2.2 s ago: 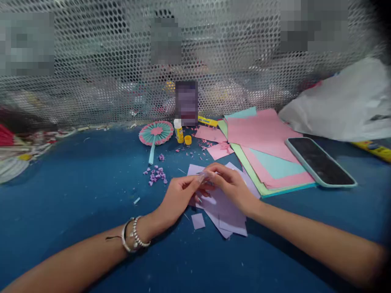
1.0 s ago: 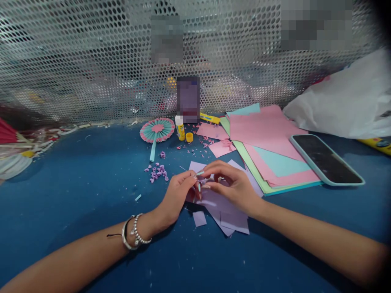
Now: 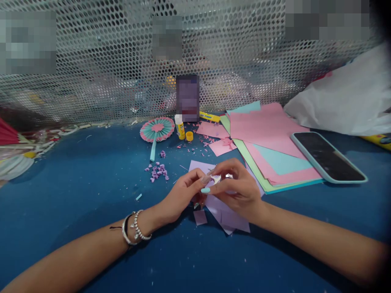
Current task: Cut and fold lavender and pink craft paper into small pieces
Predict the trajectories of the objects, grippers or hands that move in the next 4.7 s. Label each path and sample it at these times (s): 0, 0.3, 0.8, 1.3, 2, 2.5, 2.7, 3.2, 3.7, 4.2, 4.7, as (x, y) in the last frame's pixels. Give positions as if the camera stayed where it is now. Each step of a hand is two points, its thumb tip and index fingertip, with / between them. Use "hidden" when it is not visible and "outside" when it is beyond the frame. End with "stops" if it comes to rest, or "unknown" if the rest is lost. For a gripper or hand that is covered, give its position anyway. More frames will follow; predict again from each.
left hand: (209, 177)/(204, 189) (208, 174)/(210, 184) (209, 178)/(207, 189) (206, 178)/(213, 187) (203, 183)/(200, 196) (201, 185)/(197, 194) (203, 189)/(197, 195) (201, 184)/(200, 194) (204, 186)/(202, 196) (204, 187)/(201, 197) (205, 188)/(203, 199)
right hand: (213, 188)/(210, 194) (214, 181)/(211, 187) (207, 182)/(210, 176) (208, 177)/(211, 178) (206, 184)/(213, 187) (205, 187)/(208, 189) (205, 187)/(209, 193) (206, 186)/(206, 193) (204, 196)/(206, 199) (205, 197)/(206, 200) (205, 191)/(208, 203)

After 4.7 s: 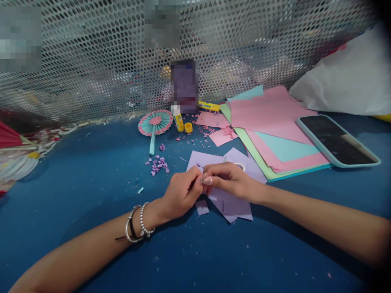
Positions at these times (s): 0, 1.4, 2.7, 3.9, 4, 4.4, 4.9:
small lavender paper piece: (204, 177) (205, 172) (203, 169) stops
left hand: (204, 178)/(203, 189) (207, 171)/(206, 185) (204, 161)/(197, 181) (201, 166)/(199, 180) stops
right hand: (204, 181)/(207, 193) (207, 173)/(210, 192) (215, 168)/(211, 175) (211, 169)/(207, 170) stops

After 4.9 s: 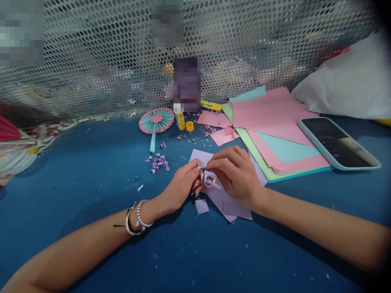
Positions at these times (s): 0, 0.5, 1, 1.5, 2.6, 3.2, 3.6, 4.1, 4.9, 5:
left hand: (203, 166)/(199, 177) (204, 168)/(205, 177) (205, 171)/(208, 176) (212, 175)/(216, 179) (208, 174)/(211, 184) (209, 175)/(211, 182) (209, 174)/(215, 178) (208, 174)/(211, 186) (204, 176)/(209, 185) (205, 179)/(209, 184)
right hand: (214, 166)/(208, 167) (214, 164)/(208, 165) (209, 166)/(205, 164) (209, 165)/(209, 170) (208, 167)/(207, 171) (210, 165)/(209, 173) (211, 165)/(212, 172) (211, 163)/(214, 172) (211, 165)/(217, 175) (211, 165)/(217, 175)

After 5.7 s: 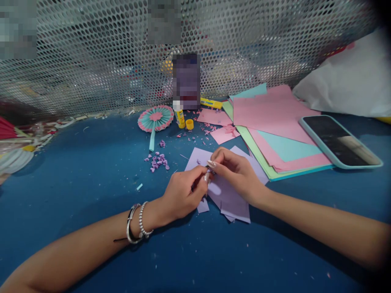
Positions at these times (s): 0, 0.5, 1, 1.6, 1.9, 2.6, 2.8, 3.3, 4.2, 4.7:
small lavender paper piece: (208, 168) (207, 169) (207, 170) (203, 167) (194, 155) (193, 154) (192, 152) (188, 152) (185, 150) (201, 160)
white-handled scissors: hidden hidden (219, 169) (219, 169) (213, 169) (209, 175) (211, 175) (212, 164) (207, 169) (215, 178)
left hand: (207, 177)/(210, 184) (207, 177)/(208, 188) (207, 176)/(212, 190) (204, 166)/(209, 178) (194, 154)/(203, 157) (194, 152)/(197, 155) (193, 151)/(197, 151) (190, 149)/(191, 149) (185, 146)/(193, 147) (205, 162)/(209, 170)
right hand: (212, 164)/(219, 173) (211, 165)/(218, 174) (213, 167)/(212, 172) (215, 166)/(211, 161) (210, 178)/(223, 167) (227, 183)/(221, 178) (239, 179)/(225, 175) (228, 173)/(220, 170) (209, 181)/(214, 184) (207, 199)/(219, 195)

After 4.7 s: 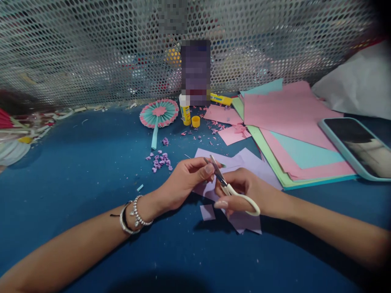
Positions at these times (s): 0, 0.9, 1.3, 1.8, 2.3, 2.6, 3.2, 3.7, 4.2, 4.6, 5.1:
small lavender paper piece: (211, 165) (215, 170) (215, 169) (215, 170) (219, 177) (219, 176) (217, 177) (213, 173) (206, 165) (201, 161) (203, 162)
white-handled scissors: (227, 186) (230, 190) (230, 189) (230, 188) (231, 185) (232, 185) (227, 190) (228, 191) (227, 192) (228, 192) (225, 194)
left hand: (217, 168)/(219, 176) (221, 172)/(218, 174) (219, 170)/(219, 174) (219, 170)/(219, 174) (225, 179)/(223, 178) (224, 176)/(223, 179) (218, 177)/(213, 192) (213, 176)/(212, 191) (207, 167)/(204, 184) (201, 162)/(200, 181) (202, 162)/(199, 181)
right hand: (217, 211)/(230, 205) (224, 198)/(237, 207) (225, 198)/(236, 206) (225, 199)/(235, 207) (224, 199)/(236, 209) (228, 198)/(240, 210) (222, 198)/(234, 206) (222, 201)/(235, 212) (219, 203)/(237, 213) stops

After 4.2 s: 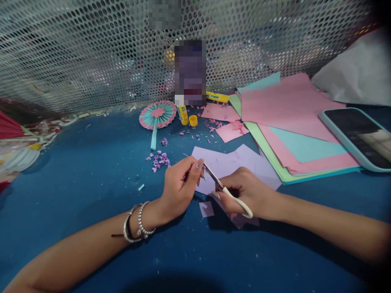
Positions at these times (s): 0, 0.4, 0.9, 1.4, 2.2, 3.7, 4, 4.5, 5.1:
left hand: (201, 164)/(200, 181) (196, 160)/(196, 178) (197, 160)/(195, 179) (196, 162)/(194, 177) (197, 161)/(193, 177) (198, 161)/(198, 177) (199, 162)/(198, 178) (199, 163)/(196, 179) (198, 162)/(194, 179)

